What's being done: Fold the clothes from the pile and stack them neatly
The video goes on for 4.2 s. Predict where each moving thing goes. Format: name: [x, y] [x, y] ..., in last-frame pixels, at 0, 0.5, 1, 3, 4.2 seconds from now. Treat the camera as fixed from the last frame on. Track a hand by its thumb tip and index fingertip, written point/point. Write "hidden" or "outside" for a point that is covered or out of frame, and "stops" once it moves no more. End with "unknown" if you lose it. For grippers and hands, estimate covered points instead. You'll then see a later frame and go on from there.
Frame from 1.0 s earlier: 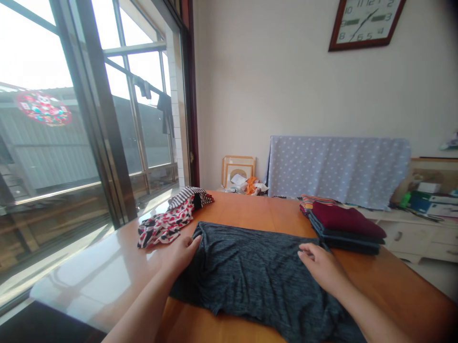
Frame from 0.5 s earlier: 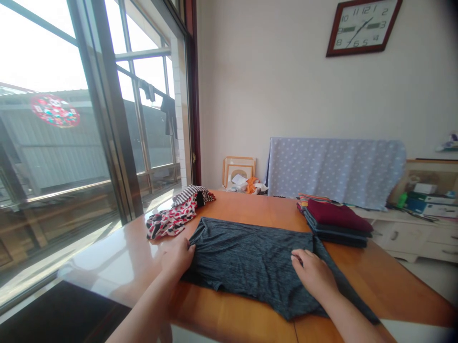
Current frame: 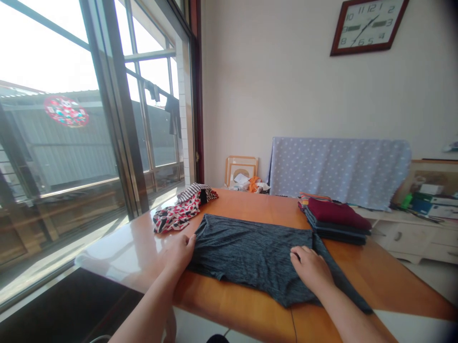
dark gray heathered garment: [254, 257] [255, 255] [255, 255] [254, 256] [253, 268]
left hand: [196, 236]/[191, 247] [195, 241]/[190, 245] [196, 240]/[191, 244] [193, 242]/[191, 247] [199, 232]/[196, 232]
right hand: [295, 256]/[292, 255] [294, 257]/[293, 257] [334, 259]/[330, 264] [357, 289]/[361, 293] [343, 263]/[341, 267]

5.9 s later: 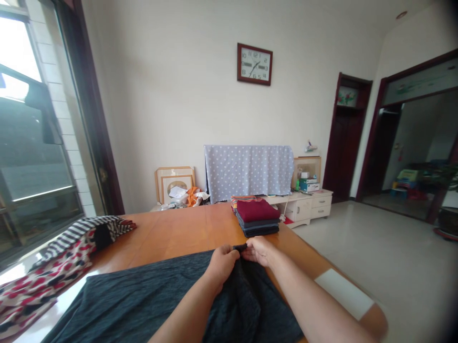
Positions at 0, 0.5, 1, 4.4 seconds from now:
dark gray heathered garment: [172, 303] [173, 296] [172, 300] [179, 310]
right hand: [247, 248]/[247, 243] [250, 239]/[250, 235] [254, 238]/[256, 233] [241, 272]/[242, 257]

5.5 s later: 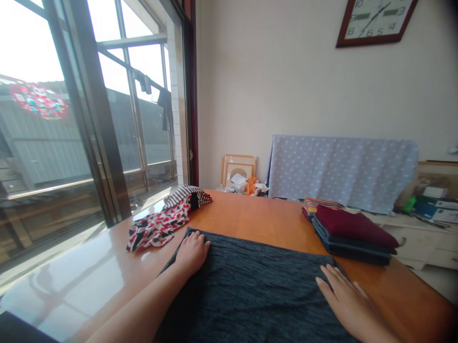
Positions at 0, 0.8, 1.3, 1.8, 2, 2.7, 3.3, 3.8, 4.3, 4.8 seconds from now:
dark gray heathered garment: [254, 291] [253, 295] [253, 295] [253, 295] [253, 295] [250, 302] [251, 308] [251, 315] [251, 316] [251, 320]
left hand: [209, 242]/[205, 240] [214, 243]/[208, 235] [243, 251]/[240, 244] [243, 254]/[241, 246] [252, 266]/[250, 262] [261, 292]/[255, 272] [262, 292]/[255, 272] [264, 296]/[255, 272] [262, 295]/[254, 273] [216, 266]/[218, 262]
right hand: [321, 283]/[322, 268] [320, 281]/[322, 267] [320, 280]/[322, 266] [321, 279]/[321, 266] [321, 279]/[322, 266] [342, 279]/[342, 276] [370, 339]/outside outside outside outside

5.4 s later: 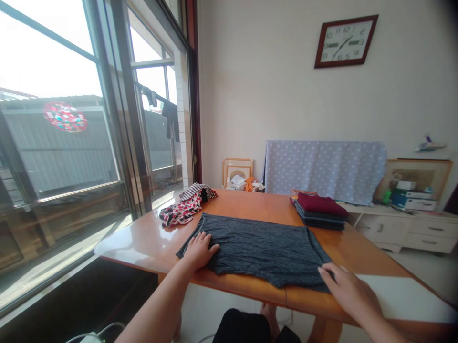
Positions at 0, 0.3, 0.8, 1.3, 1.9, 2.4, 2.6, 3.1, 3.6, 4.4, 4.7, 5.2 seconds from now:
dark gray heathered garment: [250, 250] [250, 250] [250, 250] [250, 250] [252, 247] [249, 247] [247, 247] [244, 245] [244, 241] [248, 237] [248, 237] [241, 242]
left hand: [218, 246]/[211, 237] [217, 244]/[211, 236] [218, 245]/[210, 237] [218, 245]/[210, 236] [254, 249]/[251, 243] [260, 259]/[256, 248] [269, 255]/[266, 248] [323, 273]/[310, 258] [307, 264]/[304, 251] [307, 259]/[302, 249] [305, 260]/[301, 248] [293, 252]/[289, 232]
right hand: [323, 272]/[324, 272] [323, 272]/[323, 272] [323, 271]/[324, 272] [325, 270]/[325, 271] [339, 266]/[341, 273] [341, 267]/[342, 274] [341, 269]/[347, 278] [323, 258]/[326, 262] [318, 244]/[315, 249] unknown

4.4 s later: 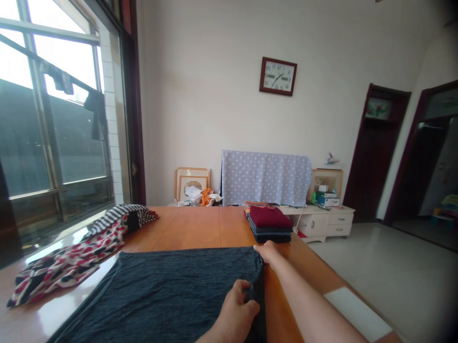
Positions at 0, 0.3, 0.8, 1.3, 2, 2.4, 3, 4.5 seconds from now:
dark gray heathered garment: [179, 297] [179, 298] [169, 307] [164, 309] [139, 321] [135, 323] [143, 317] [206, 294]
left hand: [259, 308]/[253, 289] [256, 310]/[253, 289] [240, 309]/[237, 271] unknown

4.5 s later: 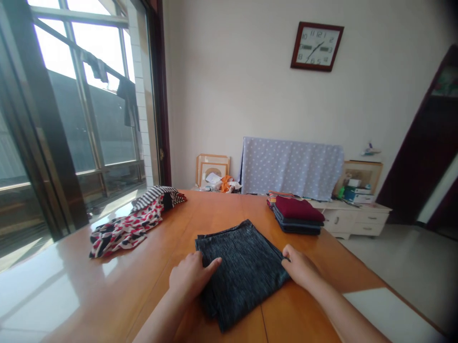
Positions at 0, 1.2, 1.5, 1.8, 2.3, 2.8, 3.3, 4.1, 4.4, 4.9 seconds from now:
dark gray heathered garment: [240, 270] [240, 270] [238, 265] [237, 265] [238, 267] [235, 267] [240, 270] [230, 275] [232, 273] [229, 269]
left hand: [218, 259]/[204, 266] [220, 232]/[221, 233] [223, 238]/[225, 236] [223, 233]/[221, 234] [210, 227]/[206, 227] [207, 224]/[206, 224] [225, 234]/[224, 231] [200, 221]/[199, 225] [199, 245]/[189, 251] [193, 255]/[194, 252]
right hand: [287, 261]/[286, 257] [265, 229]/[264, 230] [260, 234]/[258, 230] [264, 229]/[263, 229] [267, 230]/[267, 227] [265, 232]/[265, 233] [261, 238]/[256, 233] [261, 239]/[256, 234] [262, 240]/[256, 230] [264, 243]/[261, 239]

